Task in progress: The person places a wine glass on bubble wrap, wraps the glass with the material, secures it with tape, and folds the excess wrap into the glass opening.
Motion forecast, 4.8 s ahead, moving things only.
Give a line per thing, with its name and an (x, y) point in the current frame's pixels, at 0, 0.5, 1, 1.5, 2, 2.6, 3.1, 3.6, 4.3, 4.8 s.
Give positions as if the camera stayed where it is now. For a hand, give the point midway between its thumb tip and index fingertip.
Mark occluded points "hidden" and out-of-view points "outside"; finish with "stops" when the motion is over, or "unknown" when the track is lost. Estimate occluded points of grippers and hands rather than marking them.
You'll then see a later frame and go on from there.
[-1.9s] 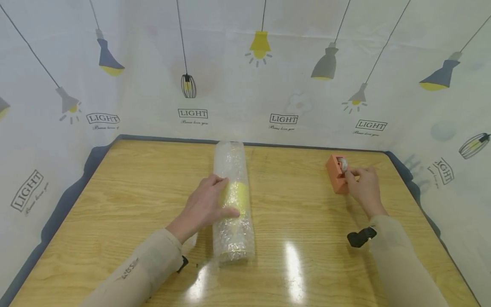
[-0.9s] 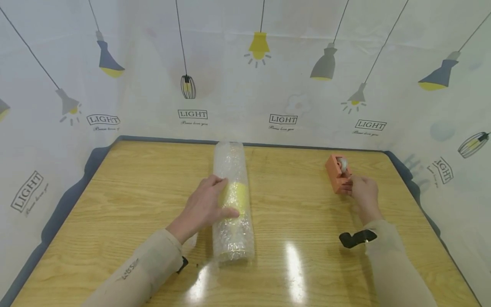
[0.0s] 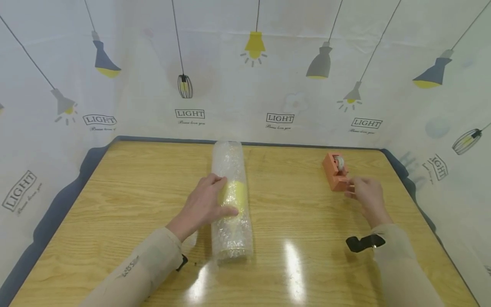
piece of clear tape: (347, 179) (346, 183) (346, 183) (347, 185) (347, 185) (349, 185) (348, 187) (349, 188) (330, 190) (312, 190)
right hand: (345, 179) (342, 182) (341, 185) (342, 188) (342, 187) (346, 186) (345, 191) (344, 192) (326, 188) (310, 188)

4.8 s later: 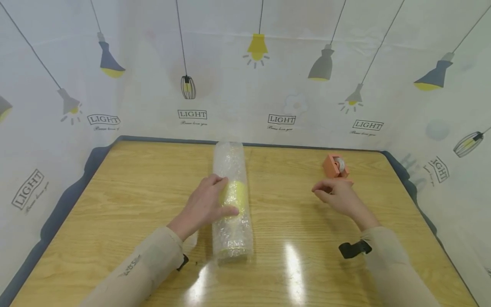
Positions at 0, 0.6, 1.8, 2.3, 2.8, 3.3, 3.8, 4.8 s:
piece of clear tape: (313, 191) (292, 191) (251, 194) (240, 192) (237, 192) (234, 192) stops
right hand: (311, 189) (291, 190) (254, 194) (245, 195) (242, 195) (240, 195) stops

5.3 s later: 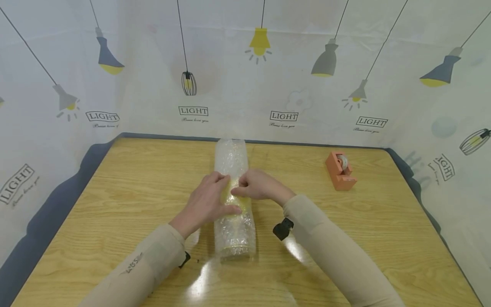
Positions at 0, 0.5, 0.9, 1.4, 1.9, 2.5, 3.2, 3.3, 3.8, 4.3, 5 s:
left hand: (237, 191) (236, 191) (236, 191) (234, 191) (231, 191) (229, 184) (227, 182) (227, 182) (224, 182) (224, 186) (230, 182)

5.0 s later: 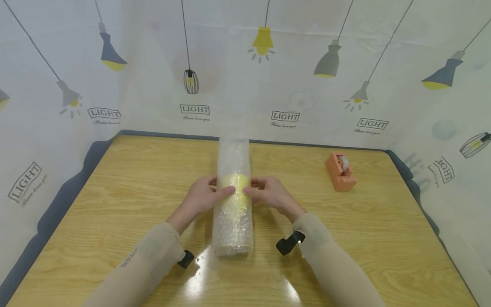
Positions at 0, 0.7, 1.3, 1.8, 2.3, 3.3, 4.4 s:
bubble-wrapped yellow glass: (234, 194) (239, 183) (243, 174) (246, 170) (250, 168) (250, 176) (249, 182)
left hand: (231, 181) (236, 170) (239, 163) (241, 161) (240, 158) (241, 171) (240, 174)
right hand: (245, 185) (251, 174) (255, 165) (258, 161) (261, 161) (262, 172) (258, 167)

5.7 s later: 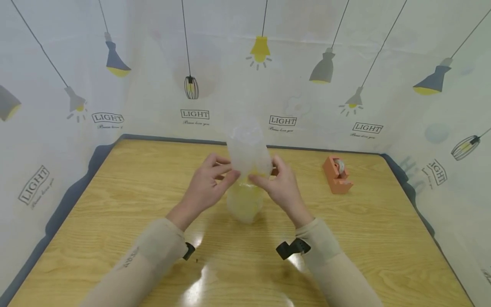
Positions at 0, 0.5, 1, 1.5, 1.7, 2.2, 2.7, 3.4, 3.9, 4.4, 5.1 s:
left hand: (240, 169) (241, 168) (242, 168) (241, 168) (242, 170) (243, 170) (242, 175) (245, 179) (246, 177) (245, 176) (240, 169)

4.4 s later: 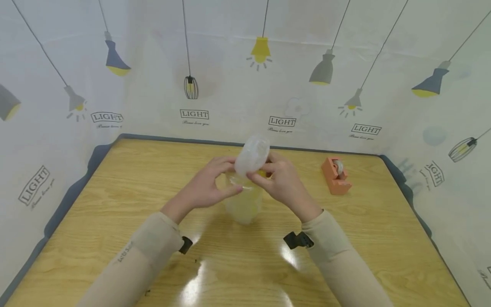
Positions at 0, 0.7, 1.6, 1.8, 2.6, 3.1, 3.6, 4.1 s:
left hand: (245, 177) (240, 169) (244, 163) (244, 165) (244, 170) (240, 177) (239, 183) (240, 184)

